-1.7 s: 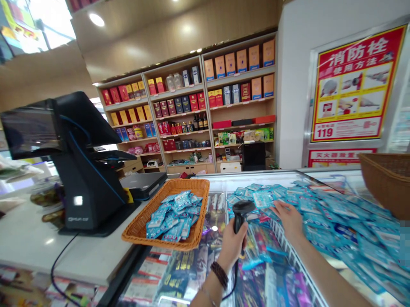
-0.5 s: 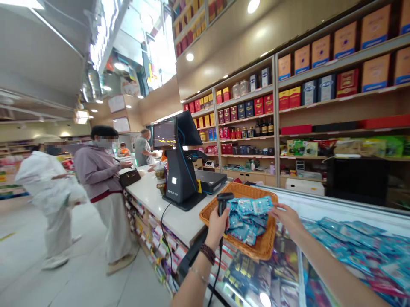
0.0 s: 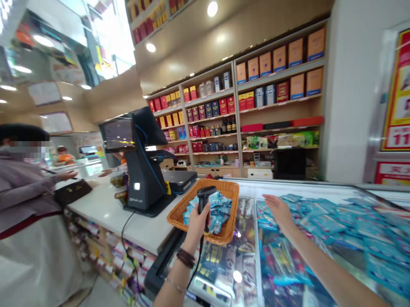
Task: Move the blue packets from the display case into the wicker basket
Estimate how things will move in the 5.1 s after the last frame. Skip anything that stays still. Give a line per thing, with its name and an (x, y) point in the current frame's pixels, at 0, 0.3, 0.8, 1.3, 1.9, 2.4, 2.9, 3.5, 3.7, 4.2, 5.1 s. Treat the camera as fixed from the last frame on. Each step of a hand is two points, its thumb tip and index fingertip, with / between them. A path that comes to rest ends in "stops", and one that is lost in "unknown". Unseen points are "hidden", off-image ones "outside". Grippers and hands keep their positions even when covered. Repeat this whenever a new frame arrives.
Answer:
black handheld barcode scanner: (204, 199) (246, 200) (268, 218) (271, 221) (273, 220) (272, 219) (257, 210) (197, 199) (204, 201) (265, 211) (271, 221)
small blue packet: hidden hidden hidden (294, 222) (302, 213) (305, 214) hidden hidden hidden hidden hidden
left hand: (214, 199)/(208, 210) (259, 203)/(249, 213) (280, 220)/(272, 230) (284, 224)/(275, 234) (284, 224)/(276, 235) (283, 224)/(277, 233) (269, 209)/(261, 219) (206, 196)/(201, 209) (212, 198)/(208, 209) (279, 213)/(269, 224) (283, 225)/(276, 235)
right hand: (261, 197)/(263, 198) (325, 209)/(333, 214) (304, 233)/(305, 225) (292, 227)/(300, 223) (311, 219)/(315, 224) (314, 221)/(318, 224) unknown

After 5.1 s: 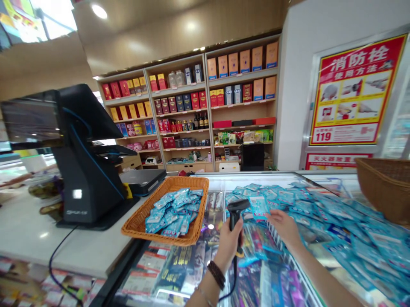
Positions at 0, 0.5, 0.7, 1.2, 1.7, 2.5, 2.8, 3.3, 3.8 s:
black handheld barcode scanner: (235, 213) (237, 213) (238, 215) (205, 199) (146, 206) (214, 202) (229, 207) stops
small blue packet: (258, 207) (259, 207) (259, 208) (244, 196) (189, 192) hidden hidden hidden hidden
left hand: (245, 215)/(240, 225) (246, 217)/(241, 225) (246, 217)/(242, 224) (214, 199)/(210, 209) (157, 200)/(151, 216) (224, 203)/(218, 214) (239, 208)/(233, 219) stops
right hand: (262, 211)/(269, 215) (264, 213)/(269, 214) (265, 213)/(269, 215) (249, 201)/(252, 202) (190, 193)/(194, 190) (246, 215)/(245, 218) (253, 215)/(250, 209) (244, 207)/(248, 207) (249, 208)/(256, 216)

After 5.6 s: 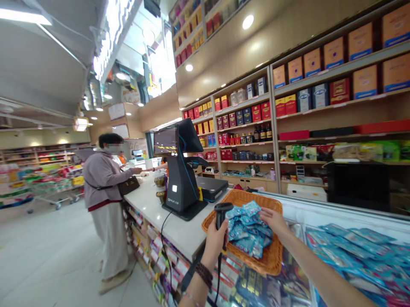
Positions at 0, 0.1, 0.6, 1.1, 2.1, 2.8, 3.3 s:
black handheld barcode scanner: (221, 215) (217, 215) (272, 221) (334, 259) (351, 274) (309, 237) (223, 213)
small blue packet: hidden hidden hidden outside (389, 262) (364, 249) (259, 207)
left hand: (231, 213)/(223, 226) (227, 213)/(220, 225) (285, 225)/(276, 237) (359, 267)/(342, 280) (378, 287)/(354, 293) (329, 245)/(313, 255) (234, 212)/(226, 225)
right hand: (257, 213)/(259, 210) (255, 213)/(255, 207) (376, 255)/(371, 247) outside (390, 259)/outside (371, 250)/(387, 258) (258, 204)/(266, 206)

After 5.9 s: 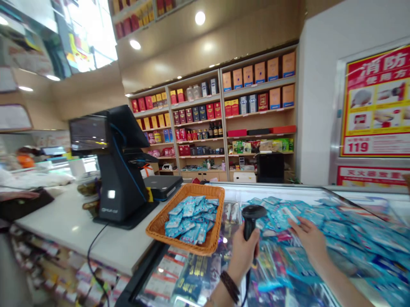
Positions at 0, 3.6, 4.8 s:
black handheld barcode scanner: (250, 221) (218, 209) (229, 208)
left hand: (264, 224)/(253, 234) (228, 209)/(221, 220) (241, 211)/(234, 223)
right hand: (286, 216)/(293, 217) (265, 207)/(266, 205) (297, 224)/(293, 218)

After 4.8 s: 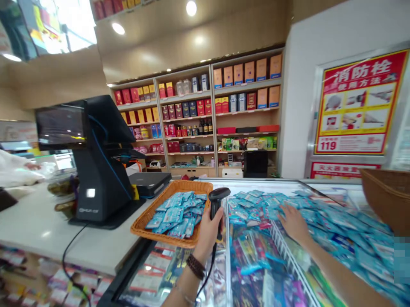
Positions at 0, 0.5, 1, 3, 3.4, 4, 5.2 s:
black handheld barcode scanner: (216, 202) (239, 218) (244, 221) (143, 214) (179, 203) (236, 212) (242, 217)
small blue packet: hidden (267, 218) (270, 215) (190, 200) hidden hidden hidden
left hand: (227, 204)/(220, 216) (246, 220)/(242, 232) (254, 224)/(246, 234) (156, 206)/(148, 223) (190, 202)/(183, 217) (246, 213)/(239, 223) (251, 220)/(244, 231)
right hand: (277, 214)/(274, 209) (264, 221)/(265, 212) (273, 211)/(279, 214) (189, 195)/(194, 190) (240, 199)/(243, 197) (256, 217)/(257, 210) unknown

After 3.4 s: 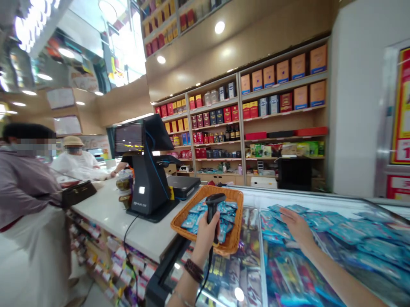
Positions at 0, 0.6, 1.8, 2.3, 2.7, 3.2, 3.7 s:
black handheld barcode scanner: (213, 206) (274, 226) (282, 233) (279, 230) (278, 230) (231, 205) (190, 212)
small blue packet: hidden hidden hidden (309, 224) (307, 222) (269, 205) hidden
left hand: (223, 207)/(216, 221) (287, 228)/(277, 240) (294, 238)/(285, 250) (290, 235)/(285, 245) (292, 235)/(284, 243) (240, 205)/(234, 216) (196, 211)/(193, 225)
right hand: (277, 212)/(280, 211) (299, 237)/(300, 228) unknown

